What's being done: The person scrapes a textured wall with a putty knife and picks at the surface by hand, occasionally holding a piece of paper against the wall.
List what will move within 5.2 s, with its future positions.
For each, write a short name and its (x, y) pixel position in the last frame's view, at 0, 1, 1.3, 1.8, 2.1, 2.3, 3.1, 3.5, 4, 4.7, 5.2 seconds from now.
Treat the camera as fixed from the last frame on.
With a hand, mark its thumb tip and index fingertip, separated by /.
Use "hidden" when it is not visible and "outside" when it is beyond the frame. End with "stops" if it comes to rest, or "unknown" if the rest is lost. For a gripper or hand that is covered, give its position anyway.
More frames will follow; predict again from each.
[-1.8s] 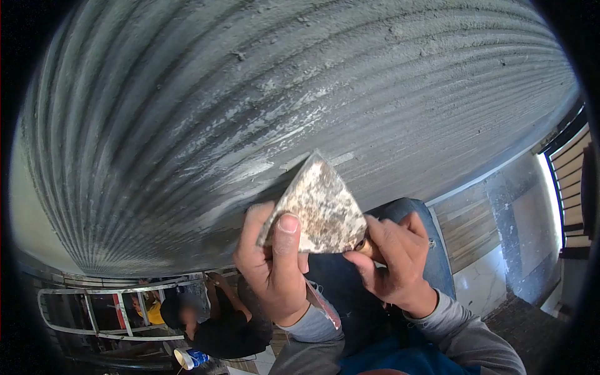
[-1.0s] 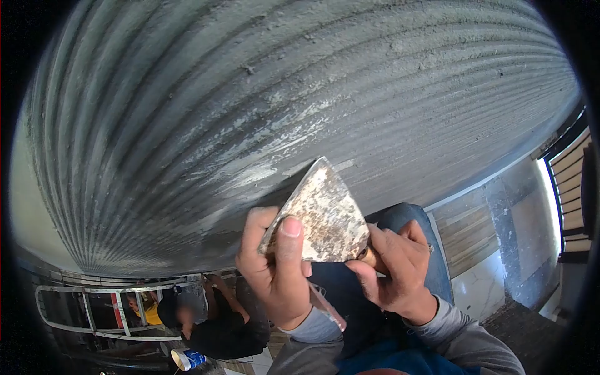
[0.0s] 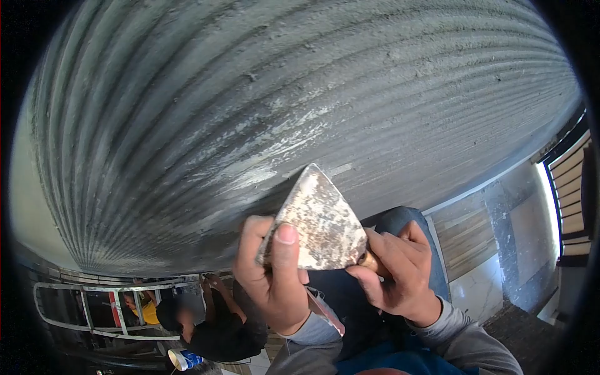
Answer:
putty knife with wooden handle: (324, 230) (348, 217) (403, 224) (390, 246) (346, 264) (334, 269) (346, 256) (357, 256) (368, 252) (367, 252) (362, 255)
reddish piece of sandpaper: (325, 313) (342, 315) (349, 297) (356, 320) (342, 310) (323, 304) (340, 295) (346, 288) (356, 287) (357, 286) (351, 294)
left hand: (284, 223)/(294, 228) (301, 211)/(314, 218) (329, 211)/(301, 173) (341, 267)/(343, 254) (343, 260)/(351, 266) (313, 257)/(321, 259) (334, 247)/(346, 250) (345, 247)/(356, 251) (358, 245)/(368, 250) (355, 246)/(366, 243) (349, 247)/(361, 247)
right hand: (342, 272)/(361, 231) (360, 265)/(379, 229) (409, 253)/(417, 238) (391, 265)/(400, 259) (375, 268)/(383, 258) (366, 195)/(378, 195) (366, 131)/(369, 126) (368, 132)/(367, 125) (371, 133)/(374, 125) (370, 137)/(374, 130) (376, 136)/(375, 131)

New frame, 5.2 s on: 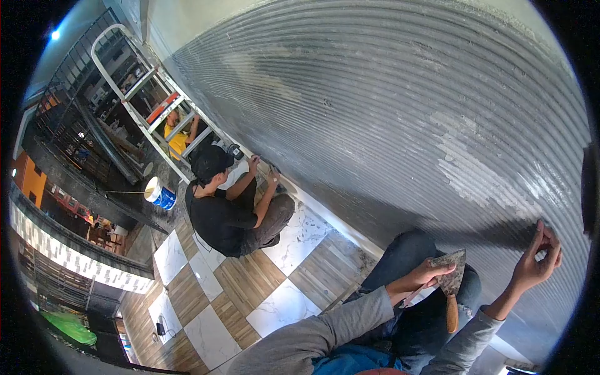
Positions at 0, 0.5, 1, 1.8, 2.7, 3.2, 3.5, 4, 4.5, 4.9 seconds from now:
putty knife with wooden handle: (450, 278) (449, 276) (450, 275) (452, 271) (495, 232) (494, 232) (494, 228) (493, 225) (490, 221) (490, 219)
reddish piece of sandpaper: (412, 296) (410, 295) (409, 297) (407, 299) (440, 257) (451, 272) (451, 272) (449, 268) stops
left hand: (452, 265)/(452, 273) (450, 264)/(452, 268) (451, 263)/(452, 269) (451, 256)/(453, 258) (480, 211)/(471, 229) (475, 211)/(472, 231) (472, 210)/(474, 226) (472, 208)/(475, 221) stops
right hand: (539, 227)/(542, 225) (536, 226)/(539, 227) (536, 227)/(538, 233) (477, 308)/(476, 287) (491, 271)/(508, 245) (492, 273)/(510, 243) (494, 268)/(512, 239) (496, 261)/(510, 235) (487, 259)/(504, 231) (490, 253)/(508, 227)

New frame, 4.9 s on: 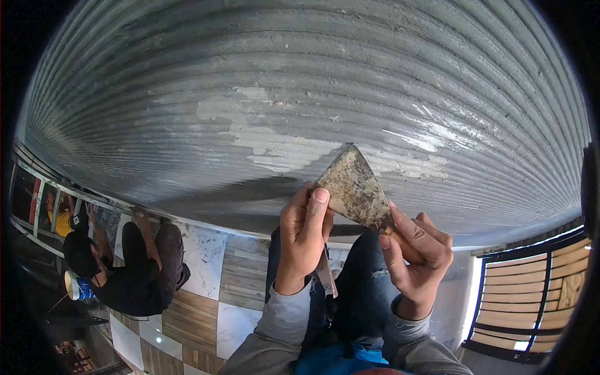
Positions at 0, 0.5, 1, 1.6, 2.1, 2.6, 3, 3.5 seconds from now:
putty knife with wooden handle: (360, 197) (327, 256) (310, 258) (308, 259) stops
left hand: (321, 190)/(334, 201) (315, 173)/(314, 156) (346, 156)/(358, 147) (353, 148)/(342, 140) (339, 146)/(342, 133) (341, 143)/(348, 138) (351, 154)/(349, 146) (343, 147)/(357, 144)
right hand: (379, 238)/(393, 199) (342, 279)/(346, 259) (331, 275)/(330, 261) (328, 276)/(329, 264) (327, 280)/(329, 268) stops

